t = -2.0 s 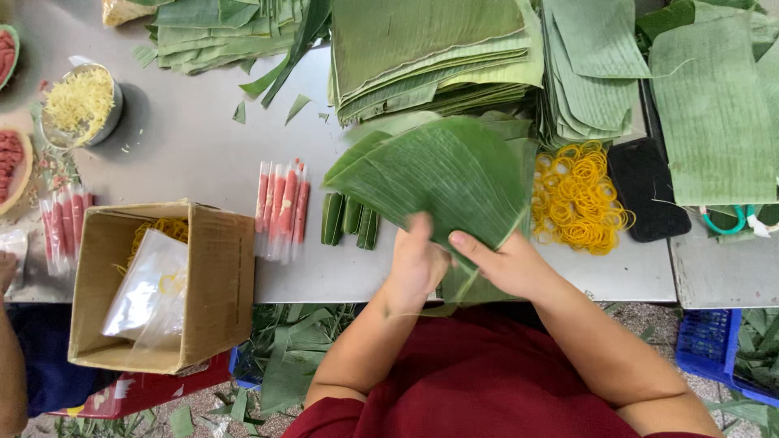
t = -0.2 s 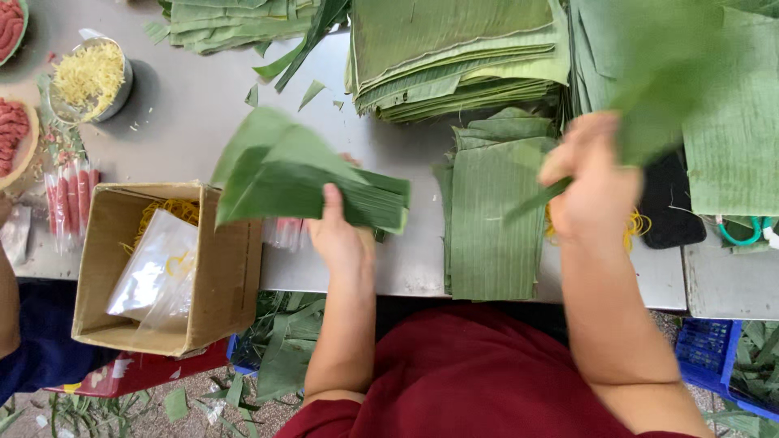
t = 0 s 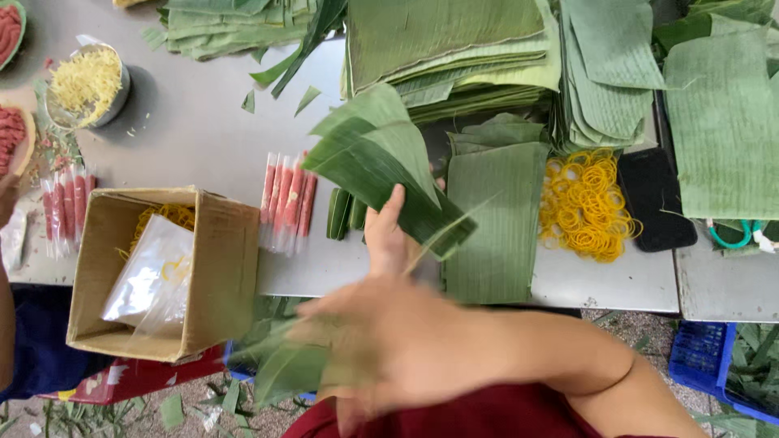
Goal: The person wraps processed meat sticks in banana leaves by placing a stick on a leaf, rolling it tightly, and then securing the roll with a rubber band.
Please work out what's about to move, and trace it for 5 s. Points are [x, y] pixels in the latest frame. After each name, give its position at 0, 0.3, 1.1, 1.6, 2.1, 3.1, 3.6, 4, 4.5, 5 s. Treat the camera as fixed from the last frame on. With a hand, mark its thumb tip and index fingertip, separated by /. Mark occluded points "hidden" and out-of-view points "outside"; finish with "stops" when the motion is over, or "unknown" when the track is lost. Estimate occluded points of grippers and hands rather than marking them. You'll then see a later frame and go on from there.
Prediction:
dark green banana leaf wrapper: [383, 168] [417, 192] [484, 300] [495, 212] [490, 222] [498, 234] [500, 236] [501, 218] [495, 260] [500, 256]
pink meat stick in plastic: hidden hidden hidden hidden [394, 209] [502, 247] hidden hidden hidden hidden
left hand: [392, 189]/[394, 166] [441, 244]/[438, 213] [489, 280]/[488, 275] [306, 185]/[300, 178] [399, 218]/[395, 202] [495, 267]/[493, 243] [493, 248]/[493, 229] [492, 258]/[489, 247] [484, 279]/[485, 269] [491, 265]/[491, 248]
right hand: [418, 290]/[396, 242] [445, 216]/[457, 158] [481, 258]/[500, 255] [495, 246]/[479, 228] [487, 261]/[477, 235] [514, 271]/[512, 247] [508, 248]/[509, 229] [507, 233]/[505, 216] [508, 281]/[504, 256] [503, 275]/[505, 250]

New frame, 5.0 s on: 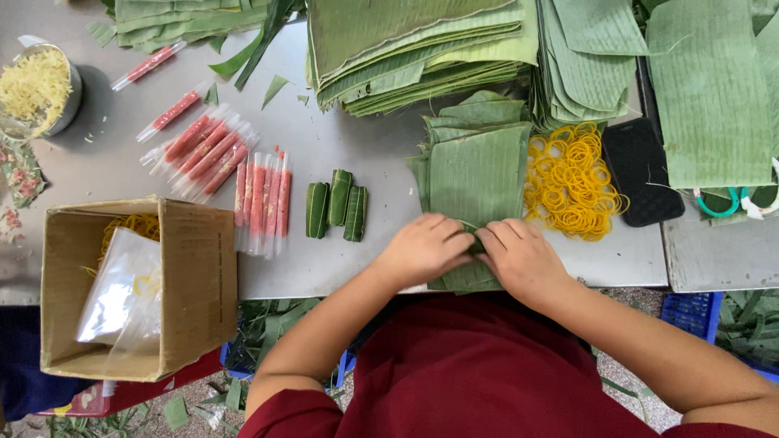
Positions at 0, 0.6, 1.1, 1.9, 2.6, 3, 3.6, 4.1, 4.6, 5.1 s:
dark green banana leaf wrapper: [475, 241] [472, 213] [464, 192] [453, 187] [394, 180] [431, 213] [462, 242] [464, 248] [480, 255] [497, 254]
thin banana leaf strip: hidden hidden hidden hidden [495, 176] [262, 371] hidden hidden hidden hidden
left hand: [466, 251]/[465, 234] [463, 223]/[463, 208] [458, 200]/[457, 182] [463, 201]/[461, 168] [384, 179]/[394, 169] [448, 218]/[436, 178] [456, 289]/[448, 195] [465, 266]/[471, 210] [467, 258]/[501, 227] [474, 282]/[495, 230]
right hand: [480, 260]/[480, 234] [476, 233]/[474, 211] [474, 206]/[470, 185] [477, 193]/[473, 156] [606, 164]/[592, 173] [443, 303]/[435, 264] [473, 280]/[468, 212] [458, 283]/[451, 243] [466, 271]/[463, 253] [506, 241]/[493, 233]

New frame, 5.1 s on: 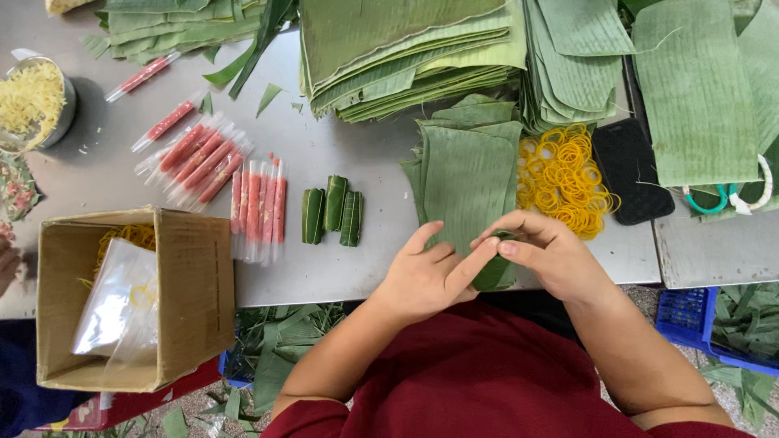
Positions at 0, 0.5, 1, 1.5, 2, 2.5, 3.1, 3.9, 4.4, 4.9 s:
dark green banana leaf wrapper: [495, 262] [476, 259] [457, 237] [435, 224] [382, 203] [459, 244] [456, 289] [315, 218] stops
yellow rubber band: hidden hidden [485, 225] [448, 250] [431, 242] [457, 251] [442, 297] hidden hidden hidden
large banana leaf sheet: [402, 30] [402, 30] [402, 30] [402, 30] [402, 30] [402, 30] [402, 30] [388, 26] [384, 95] [439, 40]
left hand: [473, 290]/[493, 238] [497, 294]/[471, 222] [470, 284]/[458, 197] [459, 267]/[417, 193] [411, 250]/[400, 185] [471, 286]/[432, 205] [434, 342]/[446, 248] [298, 236]/[282, 203] [300, 164]/[334, 152] [210, 202]/[211, 190]
right hand: [504, 248]/[491, 240] [517, 185]/[521, 178] [503, 225]/[502, 219] [477, 285]/[477, 281] [483, 302]/[471, 293] [475, 273]/[449, 249] [470, 251]/[457, 256] [373, 62]/[394, 43] [416, 153]/[414, 148] [517, 67]/[489, 57]

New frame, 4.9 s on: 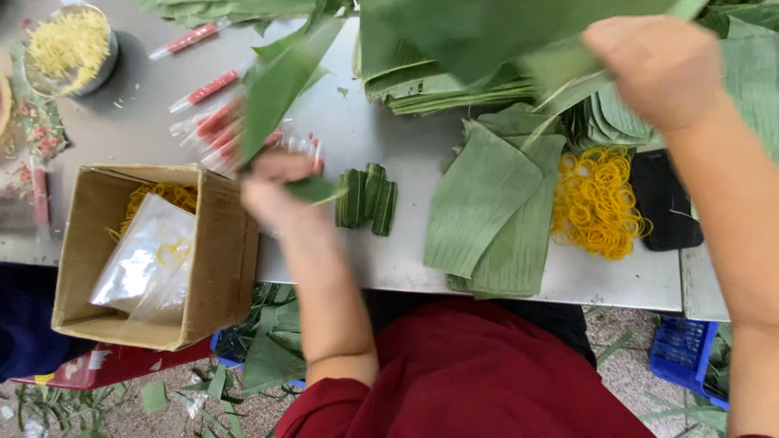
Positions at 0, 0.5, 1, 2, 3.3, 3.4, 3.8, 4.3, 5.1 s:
large banana leaf sheet: [523, 30] [544, 35] [577, 26] stops
green banana leaf wrapper: [282, 91] [429, 156] [452, 179] [503, 261] [507, 206] [504, 206] [509, 204] [511, 209] [511, 211]
pink meat stick in plastic: hidden hidden hidden hidden hidden hidden [483, 224] [506, 241] hidden
left hand: [275, 156]/[278, 144] [444, 202]/[462, 202] [502, 255]/[512, 246] [515, 288]/[524, 283] [311, 166]/[298, 165] [311, 165]/[301, 163] [473, 224]/[478, 212] [480, 238]/[469, 248] [502, 231]/[503, 215]
right hand: [610, 59]/[585, 46] [527, 105]/[541, 52] [581, 200]/[583, 169] [510, 270]/[523, 256] [499, 252]/[480, 233] [492, 258]/[480, 235] [517, 244]/[507, 224] [534, 241]/[551, 254] [521, 236]/[521, 217]

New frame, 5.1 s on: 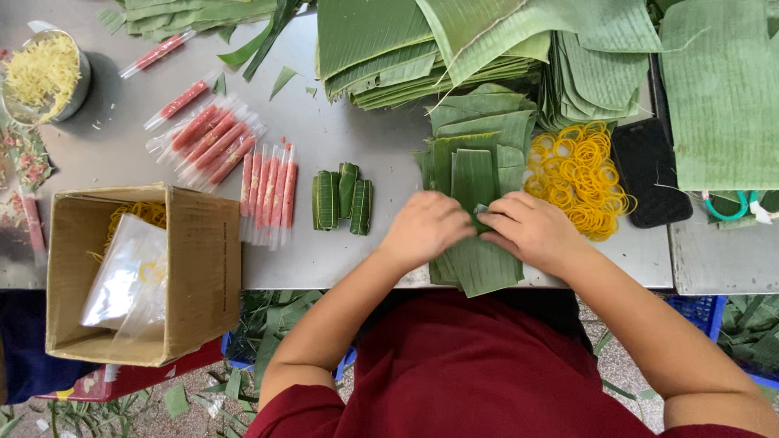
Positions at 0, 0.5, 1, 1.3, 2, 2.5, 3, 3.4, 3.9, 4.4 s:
green banana leaf wrapper: [472, 213] [467, 211] [467, 196] [479, 244] [479, 231] [477, 216] [475, 194] [469, 172] [462, 223] [488, 247]
left hand: [465, 234]/[465, 218] [462, 218]/[462, 202] [477, 299]/[484, 276] [469, 270]/[476, 256] [476, 247]/[478, 228] [470, 227]/[471, 212] [471, 207]/[471, 186] [464, 188]/[463, 160] [461, 233]/[472, 206] [476, 291]/[474, 195]
right hand: [485, 237]/[483, 219] [482, 216]/[478, 201] [487, 214]/[481, 194] [499, 272]/[490, 240] [490, 248]/[488, 225] [484, 229]/[481, 206] [486, 208]/[485, 183] [481, 189]/[478, 161] [484, 262]/[480, 202] [493, 281]/[487, 218]

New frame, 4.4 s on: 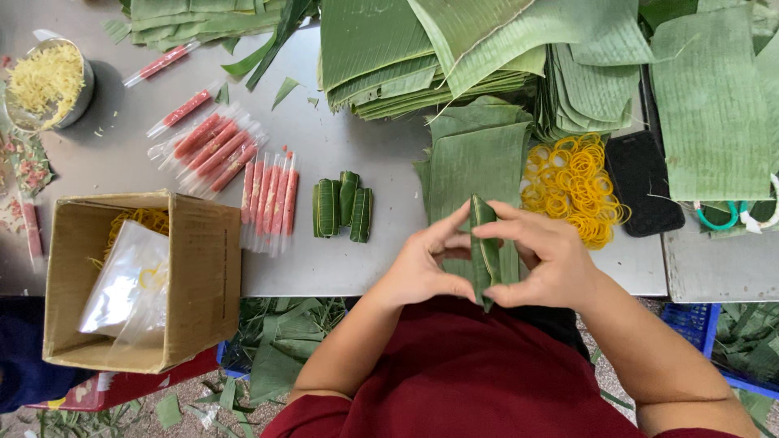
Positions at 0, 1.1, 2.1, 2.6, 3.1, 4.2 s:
green banana leaf wrapper: [484, 252] [494, 272] [489, 255] [479, 256] [473, 268] [442, 258]
yellow rubber band: hidden hidden hidden hidden [501, 236] [464, 257]
left hand: [473, 295]/[471, 201] [463, 263]/[503, 258] [497, 283]/[480, 217] [487, 295]/[466, 213] [471, 312]/[480, 223] [477, 272]/[423, 227]
right hand: [489, 285]/[484, 223] [471, 275]/[468, 257] [510, 206]/[506, 203] [571, 179]/[578, 180] [497, 237]/[488, 234] [470, 254]/[461, 207]

